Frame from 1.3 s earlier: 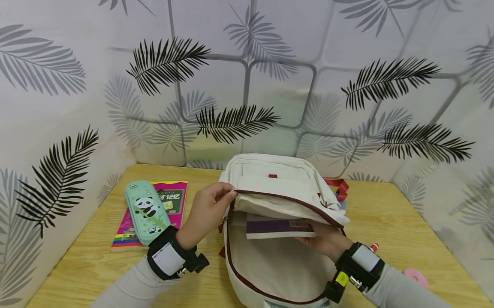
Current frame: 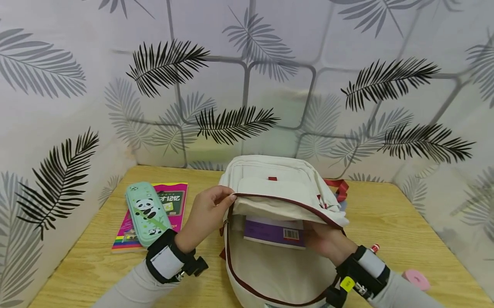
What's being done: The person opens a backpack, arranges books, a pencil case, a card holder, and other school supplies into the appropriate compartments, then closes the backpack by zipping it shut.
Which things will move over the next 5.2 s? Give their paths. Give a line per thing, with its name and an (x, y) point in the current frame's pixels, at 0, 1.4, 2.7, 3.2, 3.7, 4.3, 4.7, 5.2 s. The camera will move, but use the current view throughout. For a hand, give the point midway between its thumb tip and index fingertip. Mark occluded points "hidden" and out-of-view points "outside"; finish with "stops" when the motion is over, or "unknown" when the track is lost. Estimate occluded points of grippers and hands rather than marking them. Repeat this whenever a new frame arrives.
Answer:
pink ABC book: (158, 214) (158, 214) (158, 214) hidden hidden (157, 213) (147, 208) (134, 204)
mint green panda pencil case: (147, 214) (147, 214) (147, 214) hidden hidden (161, 209) (162, 205) (177, 207)

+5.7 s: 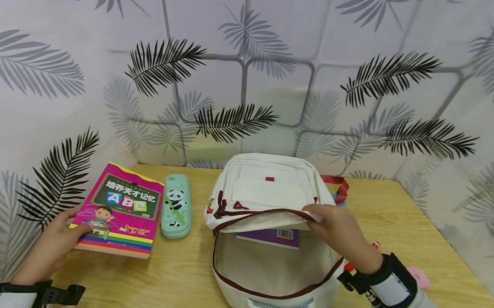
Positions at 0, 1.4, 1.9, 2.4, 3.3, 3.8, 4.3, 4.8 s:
pink ABC book: (119, 210) hidden (220, 269) (255, 257) (272, 240) (277, 235) stops

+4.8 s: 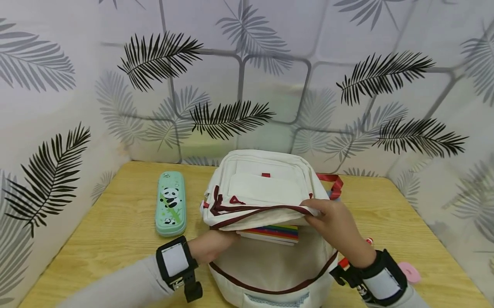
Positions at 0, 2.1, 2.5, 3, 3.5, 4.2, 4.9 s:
left hand: (245, 219) (222, 211) (213, 223) (217, 249) (226, 267) (235, 272) (234, 274)
right hand: (299, 206) (300, 265) (302, 273) (319, 256) (318, 252) (323, 249) (278, 260)

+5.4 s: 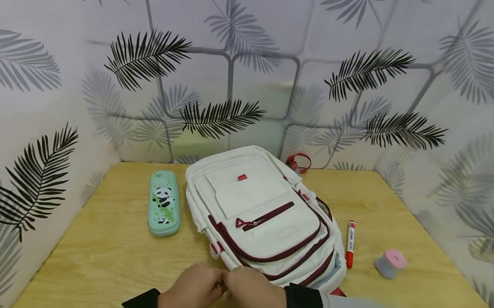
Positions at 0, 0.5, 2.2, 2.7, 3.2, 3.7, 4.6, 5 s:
white backpack with maroon zippers: (262, 223) (263, 223) (258, 224) (256, 224) (249, 223) (246, 223) stops
left hand: (228, 279) (230, 268) (227, 234) (219, 229) (206, 222) (199, 218) (195, 218) (194, 219)

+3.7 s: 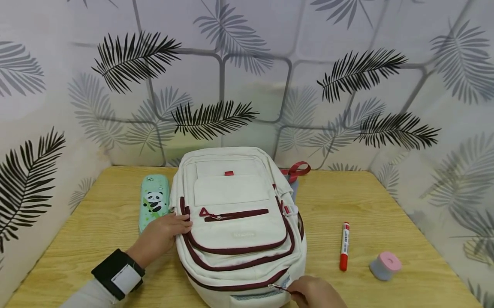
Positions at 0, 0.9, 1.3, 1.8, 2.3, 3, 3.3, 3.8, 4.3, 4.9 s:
left hand: (191, 221) (187, 221) (186, 222) (233, 262) (235, 275) (232, 275) (232, 275) (231, 277) stops
right hand: (288, 285) (300, 266) (306, 266) (304, 257) (303, 255) (301, 241) (306, 235) (307, 222) (304, 212) (302, 204)

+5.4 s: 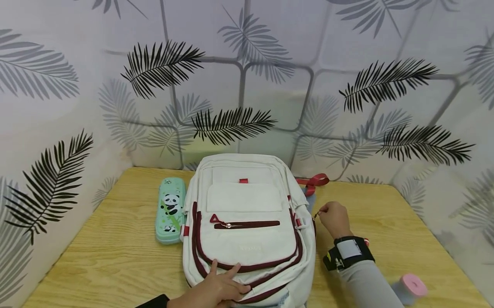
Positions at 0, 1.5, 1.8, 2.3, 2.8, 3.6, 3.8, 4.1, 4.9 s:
left hand: (244, 290) (235, 255) (236, 256) (232, 251) (231, 241) (229, 244) (229, 244) (229, 249) (230, 257)
right hand: (316, 208) (294, 194) (286, 195) (285, 196) (284, 195) (285, 198) (286, 198) (285, 197) (293, 198)

